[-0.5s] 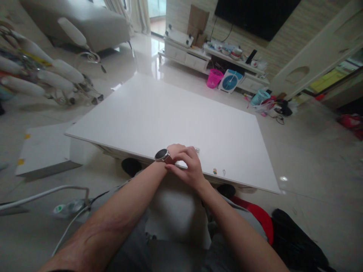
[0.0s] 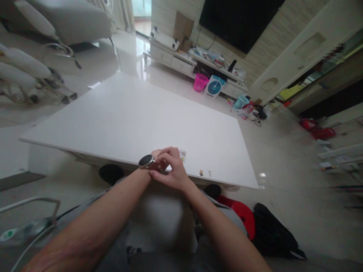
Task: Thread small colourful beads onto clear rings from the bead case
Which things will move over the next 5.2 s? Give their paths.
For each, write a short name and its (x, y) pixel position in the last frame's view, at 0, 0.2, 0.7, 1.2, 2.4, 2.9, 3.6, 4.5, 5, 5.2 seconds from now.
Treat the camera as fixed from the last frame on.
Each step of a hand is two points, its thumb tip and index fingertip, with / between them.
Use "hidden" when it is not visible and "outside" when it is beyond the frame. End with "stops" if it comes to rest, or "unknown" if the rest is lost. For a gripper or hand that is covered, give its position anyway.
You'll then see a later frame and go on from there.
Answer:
clear bead case: (182, 155) (182, 155) (182, 155) (182, 155) (182, 155) (182, 155) (182, 155) (176, 158) (175, 160) (173, 161)
right hand: (149, 172)/(153, 166) (147, 173)/(154, 166) (148, 172)/(153, 165) (147, 174)/(156, 168) (148, 179)/(154, 170) (150, 176)/(153, 168) (154, 171)/(163, 168) (180, 164)/(180, 153) (176, 168)/(178, 158) (175, 168)/(175, 158)

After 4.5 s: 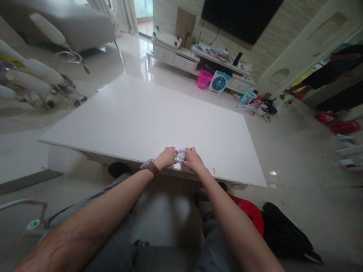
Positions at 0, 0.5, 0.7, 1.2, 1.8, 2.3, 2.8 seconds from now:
right hand: (184, 162)/(184, 151) (180, 165)/(182, 155) (179, 166)/(179, 156) stops

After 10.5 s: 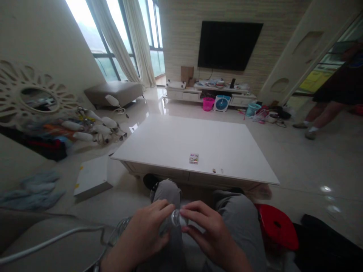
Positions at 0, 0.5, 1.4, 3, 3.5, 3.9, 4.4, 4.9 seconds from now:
clear bead case: (194, 159) (194, 159) (194, 159) (194, 159) (194, 159) (194, 160) (190, 163) (188, 164)
water bottle with green label: (173, 220) (174, 211) hidden (108, 208) stops
white and green bottle cap: (182, 217) (182, 206) hidden (101, 210) stops
left hand: (162, 229)/(172, 220) (173, 216)/(180, 207) unknown
right hand: (185, 229)/(176, 215) (183, 201)/(187, 209) (247, 214)/(248, 200) (240, 206)/(243, 195) (225, 195)/(226, 188) (199, 166)/(198, 159) (193, 168)/(194, 161) (193, 167)/(191, 162)

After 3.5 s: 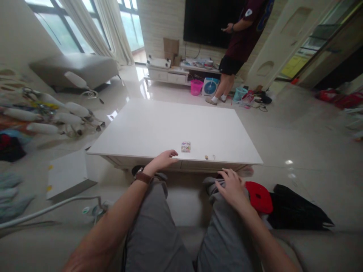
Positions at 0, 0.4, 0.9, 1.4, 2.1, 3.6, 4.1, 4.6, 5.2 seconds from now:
clear bead case: (185, 147) (185, 147) (180, 150) (179, 152) (181, 150) (183, 156) stops
right hand: (217, 179)/(217, 173) (190, 154)/(189, 146) (184, 156)/(185, 149) (184, 155)/(182, 150) (185, 152)/(181, 147) (187, 158)/(184, 155) stops

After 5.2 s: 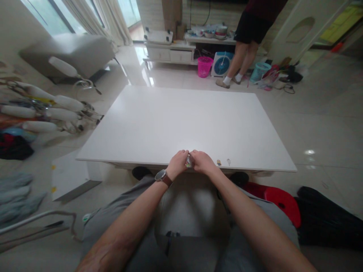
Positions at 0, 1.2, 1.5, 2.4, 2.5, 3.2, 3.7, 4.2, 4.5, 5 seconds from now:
clear bead case: (189, 160) (189, 160) (189, 160) (188, 158) (188, 158) (187, 156) (190, 156) (199, 161) (206, 155) (208, 153)
left hand: (186, 162)/(188, 159) (187, 162)/(189, 159) (187, 163)/(189, 159) (181, 160)/(185, 147) (180, 159)/(185, 146) (185, 163)/(182, 147) (186, 162)/(188, 147) (194, 162)/(200, 147) (204, 158)/(209, 140) (199, 158)/(198, 148)
right hand: (195, 164)/(191, 158) (192, 166)/(190, 158) (192, 166)/(190, 157) (201, 154)/(201, 146) (205, 150)/(205, 146) (212, 151)/(210, 153) (211, 154)/(212, 152) (201, 165)/(193, 152) (203, 162)/(199, 146) (214, 159)/(207, 149)

